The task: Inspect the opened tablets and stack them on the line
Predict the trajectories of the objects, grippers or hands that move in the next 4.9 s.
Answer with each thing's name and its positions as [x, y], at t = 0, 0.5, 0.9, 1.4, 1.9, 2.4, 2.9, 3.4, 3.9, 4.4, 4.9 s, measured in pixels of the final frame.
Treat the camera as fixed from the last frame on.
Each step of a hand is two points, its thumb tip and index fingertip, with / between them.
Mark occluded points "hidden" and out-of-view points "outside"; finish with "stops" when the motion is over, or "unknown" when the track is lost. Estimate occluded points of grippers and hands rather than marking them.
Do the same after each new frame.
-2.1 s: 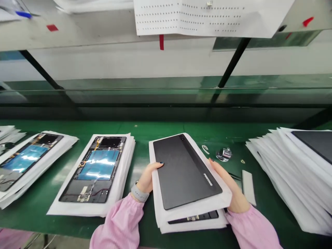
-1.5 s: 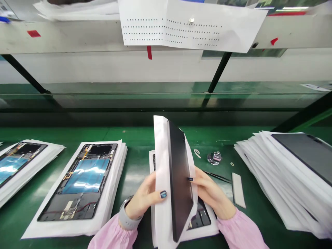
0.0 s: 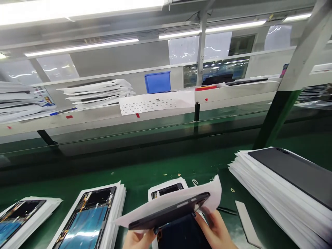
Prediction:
dark gray tablet housing: [170, 213] [175, 228] [175, 238] [174, 240] [168, 228] [154, 208] [152, 205] [158, 198] [175, 195] [161, 208] [157, 206]
white foam sheet: [169, 203] [178, 225] [179, 236] [177, 240] [171, 229] [156, 215] [156, 213] [157, 210] [165, 225] [162, 213] [159, 214]
right hand: [194, 217]/[196, 208] [205, 210]/[196, 197] [201, 213]/[195, 199] [197, 206]/[192, 197] [192, 199]/[186, 197] [185, 222]/[184, 219] [187, 210]/[195, 216] [185, 206]/[184, 205] [198, 211]/[197, 202] [178, 238]/[165, 240] [181, 238]/[178, 219]

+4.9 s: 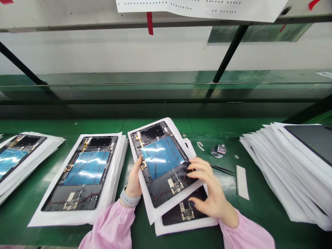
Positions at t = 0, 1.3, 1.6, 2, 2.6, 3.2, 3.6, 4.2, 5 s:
dark gray tablet housing: [163, 161] [174, 173] [173, 174] [174, 174] [177, 175] [178, 179] [179, 180] [178, 174] [178, 176]
white foam sheet: [164, 167] [178, 177] [178, 177] [178, 177] [180, 177] [181, 180] [182, 180] [180, 176] [181, 177]
left hand: [144, 155]/[151, 154] [150, 157]/[161, 157] [152, 159]/[161, 158] [152, 158]/[159, 158] [153, 160]/[162, 160] [151, 164]/[158, 163] [150, 166]/[157, 163] [152, 166]/[162, 167] [151, 165]/[160, 166]
right hand: [188, 191]/[188, 177] [193, 170]/[189, 163] [194, 172]/[188, 161] [194, 170]/[188, 159] [193, 166]/[188, 160] [203, 174]/[195, 168] [205, 177]/[196, 170] [199, 166]/[191, 166] [203, 173]/[196, 175]

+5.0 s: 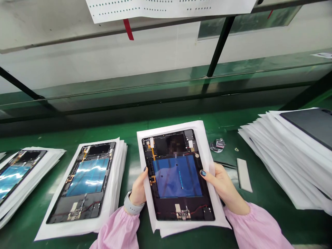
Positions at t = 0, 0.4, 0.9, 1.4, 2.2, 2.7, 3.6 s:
dark gray tablet housing: [177, 176] [177, 176] [179, 177] [181, 180] [175, 178] [179, 179] [185, 185]
white foam sheet: [179, 176] [180, 177] [183, 180] [186, 184] [180, 181] [184, 183] [184, 183]
left hand: [149, 167]/[158, 168] [150, 166]/[157, 168] [152, 165]/[161, 165] [154, 163]/[162, 164] [155, 164]/[154, 167] [160, 163]/[155, 177] [151, 164]/[153, 159]
right hand: [200, 170]/[195, 173] [196, 165]/[189, 167] [197, 166]/[191, 167] [195, 163]/[190, 162] [198, 161]/[191, 156] [199, 159]/[193, 157] [216, 147]/[218, 141]

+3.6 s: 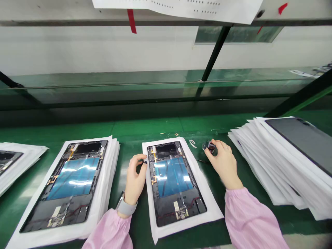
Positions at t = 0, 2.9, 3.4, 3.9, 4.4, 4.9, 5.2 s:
dark gray tablet housing: [305, 142] hidden hidden [149, 161] [151, 162] [151, 159] [154, 161]
white foam sheet: [301, 147] hidden hidden [151, 165] [152, 168] [153, 166] [156, 168]

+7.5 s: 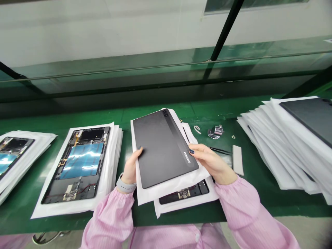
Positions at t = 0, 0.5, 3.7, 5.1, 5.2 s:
dark gray tablet housing: [163, 147] [162, 148] [175, 161] [169, 174] [169, 174]
white foam sheet: [166, 155] [166, 156] [179, 160] [172, 172] [172, 172]
left hand: [143, 146]/[149, 147] [144, 151]/[147, 153] unknown
right hand: [188, 152]/[188, 158] [202, 154]/[202, 162] [217, 149]/[200, 139] [203, 148]/[198, 139] [202, 148]/[198, 138]

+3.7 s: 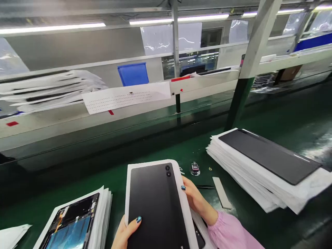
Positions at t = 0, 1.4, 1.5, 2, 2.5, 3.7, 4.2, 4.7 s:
dark gray tablet housing: [156, 209] [158, 230] [157, 231] [155, 231] [151, 230] [156, 220] [157, 208] [156, 209]
white foam sheet: [158, 207] [160, 227] [160, 228] [159, 228] [153, 228] [155, 216] [155, 204] [155, 205]
right hand: [181, 187]/[171, 182] [179, 190]/[176, 181] [179, 190]/[176, 181] [176, 185]/[172, 179] [178, 181]/[175, 177] [183, 184]/[183, 193] [183, 185]/[185, 199] [182, 183]/[185, 197]

